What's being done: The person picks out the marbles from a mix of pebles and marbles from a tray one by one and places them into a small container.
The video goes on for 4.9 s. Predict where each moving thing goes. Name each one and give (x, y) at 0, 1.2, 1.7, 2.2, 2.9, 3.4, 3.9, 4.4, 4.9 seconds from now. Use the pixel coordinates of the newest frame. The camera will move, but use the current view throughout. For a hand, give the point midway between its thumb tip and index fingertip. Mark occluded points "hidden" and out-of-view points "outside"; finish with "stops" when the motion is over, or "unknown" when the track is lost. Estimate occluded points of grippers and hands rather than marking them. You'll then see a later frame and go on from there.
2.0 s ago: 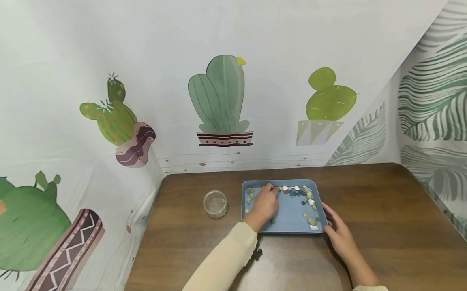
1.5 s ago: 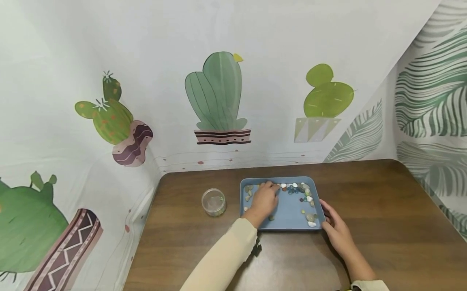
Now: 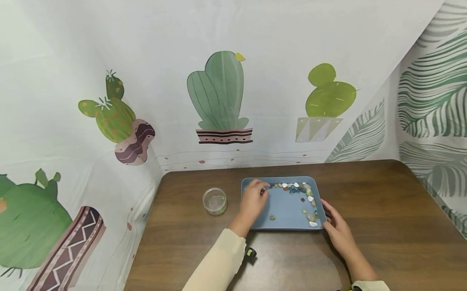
dark glass marble: (263, 191) (217, 198) (211, 201) hidden hidden hidden hidden hidden hidden
left hand: (270, 189) (226, 196) (217, 198) (215, 198) (220, 196) (234, 194) (251, 194) (262, 193) (271, 192)

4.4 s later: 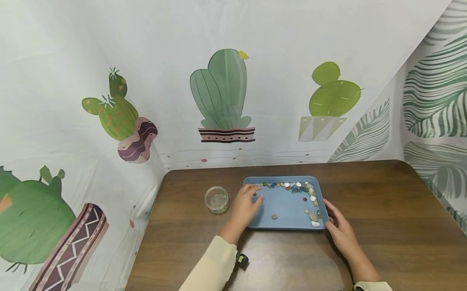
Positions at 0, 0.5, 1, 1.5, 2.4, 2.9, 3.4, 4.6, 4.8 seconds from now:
blue glass marble: (274, 185) (274, 185) hidden hidden (270, 188) (261, 187) (249, 188) (220, 192) (216, 194)
left hand: (264, 192) (273, 192) (276, 189) (278, 189) (276, 190) (269, 186) (258, 185) (227, 191) (223, 192)

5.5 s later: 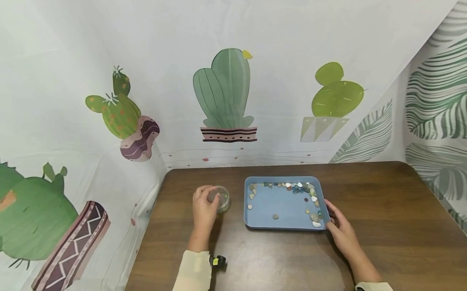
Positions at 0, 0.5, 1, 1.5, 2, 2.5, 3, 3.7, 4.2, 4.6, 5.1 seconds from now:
teal glass marble: (296, 189) (296, 189) (296, 189) (296, 189) (296, 189) (296, 189) (296, 189) hidden hidden hidden (292, 199)
left hand: (219, 193) (220, 193) (224, 192) (239, 193) (261, 196) (277, 194) (291, 194) (297, 195) (298, 196) (297, 199) (296, 200)

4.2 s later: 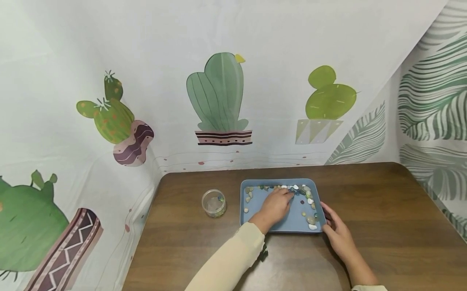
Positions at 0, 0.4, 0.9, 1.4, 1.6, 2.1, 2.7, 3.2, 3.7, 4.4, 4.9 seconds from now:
teal glass marble: hidden hidden (288, 201) (284, 202) (283, 202) (277, 199) (265, 199) (247, 198) (230, 197) (211, 200) hidden
left hand: (294, 198) (293, 201) (292, 202) (289, 203) (288, 205) (282, 202) (270, 201) (253, 199) (235, 197) (215, 199) (211, 196)

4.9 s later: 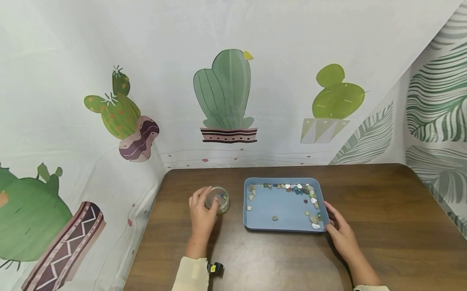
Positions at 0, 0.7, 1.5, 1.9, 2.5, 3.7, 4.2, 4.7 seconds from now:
left hand: (215, 194) (218, 195) (240, 195) (256, 199) (277, 199) (297, 192) stops

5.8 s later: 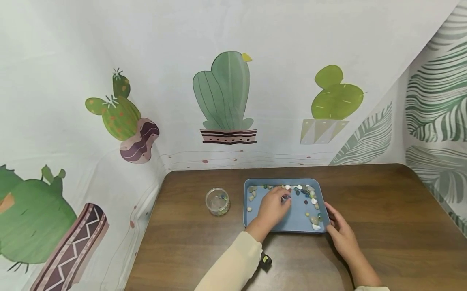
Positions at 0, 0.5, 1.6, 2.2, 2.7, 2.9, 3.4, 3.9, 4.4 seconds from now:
blue-green glass marble: (285, 196) (275, 197) (239, 199) (220, 199) (214, 199) hidden hidden hidden hidden
left hand: (292, 198) (282, 198) (247, 198) (225, 198) (219, 197) (217, 194) (216, 194) (228, 195) (239, 195)

